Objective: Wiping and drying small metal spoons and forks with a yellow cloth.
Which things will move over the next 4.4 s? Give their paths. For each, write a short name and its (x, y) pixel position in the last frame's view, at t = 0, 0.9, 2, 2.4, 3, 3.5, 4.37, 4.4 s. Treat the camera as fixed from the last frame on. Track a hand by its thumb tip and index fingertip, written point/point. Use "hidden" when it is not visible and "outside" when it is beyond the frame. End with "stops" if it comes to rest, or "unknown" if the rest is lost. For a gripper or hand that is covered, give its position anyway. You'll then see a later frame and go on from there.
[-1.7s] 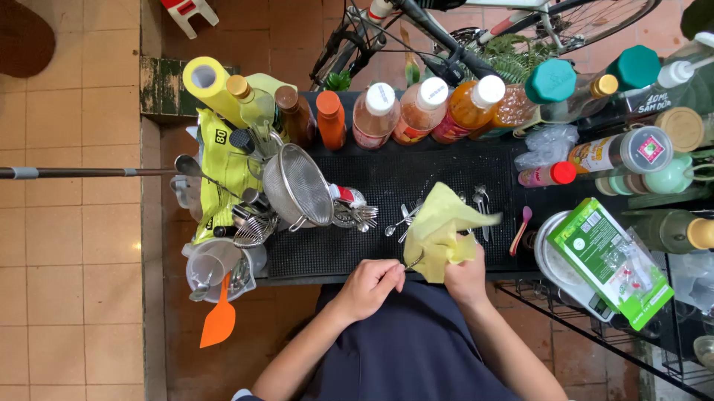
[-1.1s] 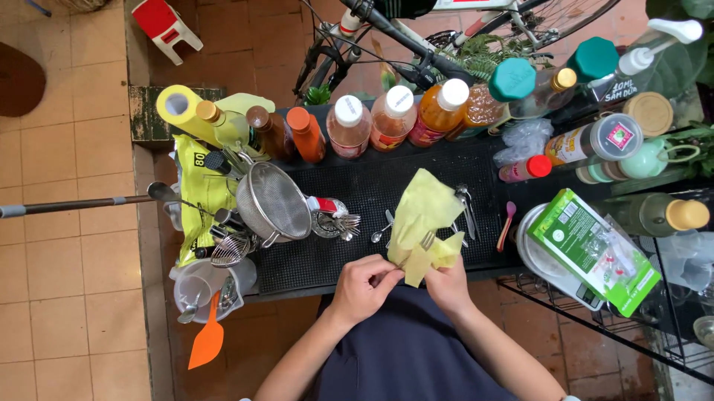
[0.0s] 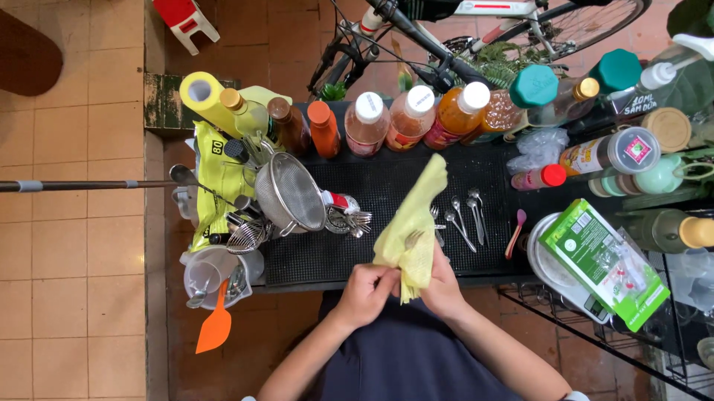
yellow cloth: (411, 232) (396, 243) (404, 242) (391, 256) (393, 257) (389, 250) (396, 261) (396, 261)
small metal fork: (402, 254) (362, 263) (384, 268) (369, 271) (382, 274) (391, 266) (378, 272) (378, 272)
left hand: (396, 271)/(398, 285) (344, 243)/(340, 240) (385, 268)/(379, 271) (351, 256)/(348, 255) (370, 260)/(366, 260) (390, 264)/(383, 265) (355, 255)/(350, 251) (354, 255)/(349, 251)
right hand: (407, 267)/(409, 235) (387, 278)/(377, 276) (390, 281)/(381, 276) (389, 284)/(381, 286) (396, 289)/(384, 281) (402, 277)/(394, 277) (399, 282)/(390, 281) (399, 282)/(390, 281)

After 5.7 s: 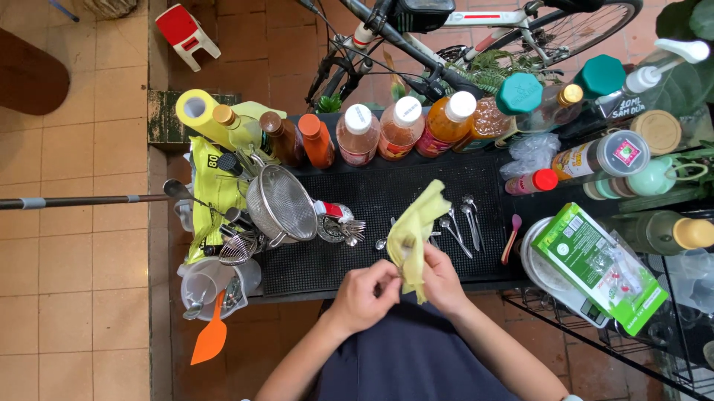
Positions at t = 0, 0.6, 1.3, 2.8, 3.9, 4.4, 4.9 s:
yellow cloth: (415, 234) (440, 238) (458, 240) (411, 260) (358, 295) (334, 291) (323, 299)
small metal fork: (400, 258) (418, 264) (407, 229) (391, 260) (330, 294) (306, 291) (297, 301)
left hand: (398, 280)/(397, 279) (405, 271)/(402, 268) (403, 254)/(405, 247) (376, 244)/(369, 245) (310, 275)/(305, 277) (289, 283)/(284, 284) (277, 284)/(273, 285)
right hand: (413, 256)/(402, 245) (443, 248)/(433, 247) (481, 240)/(455, 222) (413, 278)/(403, 285) (354, 318)/(350, 318) (331, 311)/(319, 309) (317, 321)/(311, 322)

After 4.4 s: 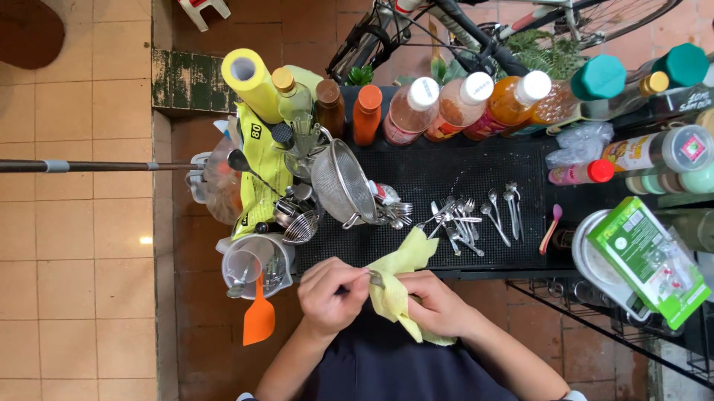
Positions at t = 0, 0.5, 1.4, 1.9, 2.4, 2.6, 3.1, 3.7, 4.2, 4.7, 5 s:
yellow cloth: (399, 278) (390, 288) (473, 236) (516, 223) (524, 210) (586, 198) (483, 227) (484, 238) (468, 260) (478, 271) (482, 270)
small metal fork: (377, 280) (372, 291) (419, 278) (441, 262) (448, 255) (428, 232) (434, 256) (432, 260) (415, 266) (423, 268) (424, 265)
left hand: (368, 271)/(361, 272) (359, 273)/(352, 273) (463, 284)/(461, 258) (467, 271)/(462, 283) (472, 268)/(464, 283) (453, 259)/(449, 277) (458, 267)/(448, 304) (474, 269)/(471, 282) (462, 251)/(457, 247) (483, 268)/(479, 255) (482, 258)/(481, 251)
right hand: (398, 300)/(384, 297) (385, 311)/(378, 311) (453, 270)/(451, 265) (491, 246)/(495, 240) (517, 244)/(520, 236) (597, 202)/(594, 198) (483, 253)/(481, 219) (461, 258)/(460, 256) (456, 278)/(452, 273) (469, 284)/(462, 268) (484, 284)/(481, 280)

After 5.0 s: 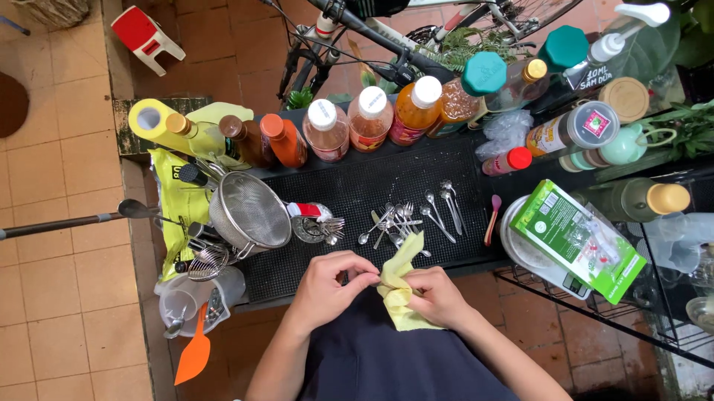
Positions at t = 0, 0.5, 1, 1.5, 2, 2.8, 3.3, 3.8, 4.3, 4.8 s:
yellow cloth: (400, 284) (427, 274) (401, 262) (420, 246) (424, 246) (410, 244) (374, 223) (359, 225) (370, 247) (412, 250)
small metal fork: (378, 278) (380, 249) (373, 240) (371, 252) stops
small metal fork: hidden hidden hidden hidden (328, 224) (384, 272) (309, 269) (300, 273) (343, 286) (400, 294)
small metal fork: hidden hidden hidden hidden (330, 224) (391, 267) (349, 235) (332, 230) stops
left hand: (374, 277)/(374, 271) (380, 257)/(375, 255) (382, 264)/(378, 252) (327, 234)/(327, 222) (320, 230)/(321, 222) (366, 271)/(366, 266) (310, 274)/(314, 262) (297, 280)/(301, 277) (350, 282)/(349, 279) (390, 298)/(391, 293)
right hand: (402, 297)/(400, 293) (428, 268)/(420, 266) (406, 271)/(397, 269) (432, 257)/(425, 245) (429, 257)/(424, 242) (420, 254)/(409, 258) (373, 236)/(364, 240) (365, 241)/(359, 233) (365, 276)/(357, 271) (410, 248)/(402, 250)

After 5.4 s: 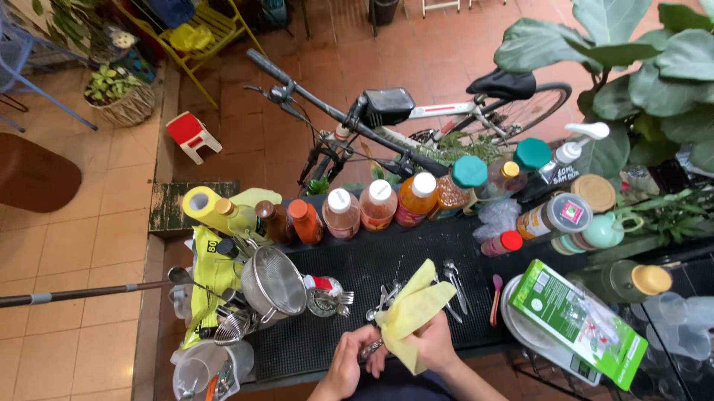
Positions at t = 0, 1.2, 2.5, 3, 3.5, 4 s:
yellow cloth: (411, 312) (406, 324) (442, 295) (382, 295) (415, 303) (414, 303)
small metal fork: (371, 348) (382, 334) (357, 318) (380, 322) (387, 340) (382, 337)
left hand: (353, 336)/(382, 352) (379, 341)/(373, 350) (350, 333)/(349, 345) (373, 339)/(380, 345) (384, 350)/(385, 346) (378, 339)/(384, 343)
right hand: (395, 330)/(399, 310) (400, 331)/(392, 323) (436, 299)/(432, 288) (413, 319)/(397, 300) (396, 321)/(399, 297) (404, 319)/(403, 301)

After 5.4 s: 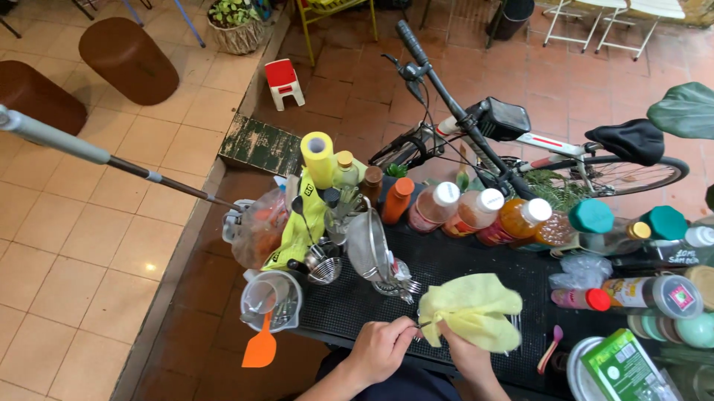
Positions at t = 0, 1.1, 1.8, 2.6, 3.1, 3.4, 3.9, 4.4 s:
yellow cloth: (470, 311) (454, 329) (518, 357) (518, 340) (521, 343) (519, 338) (534, 350) (555, 362)
small metal fork: (424, 325) (405, 317) (492, 362) (501, 340) (506, 337) (507, 339) (508, 347) (498, 333)
left hand: (414, 329)/(416, 335) (393, 335)/(406, 335) (482, 369)/(485, 369) (491, 344)/(499, 343) (496, 339)/(502, 339) (502, 343)/(508, 344) (500, 351)/(504, 352) (492, 346)/(498, 341)
right hand: (446, 320)/(447, 310) (428, 341)/(449, 308) (484, 357)/(496, 334) (541, 330)/(507, 312) (522, 331)/(521, 310) (533, 340)/(531, 320) (506, 319)/(501, 302) (529, 363)/(517, 334)

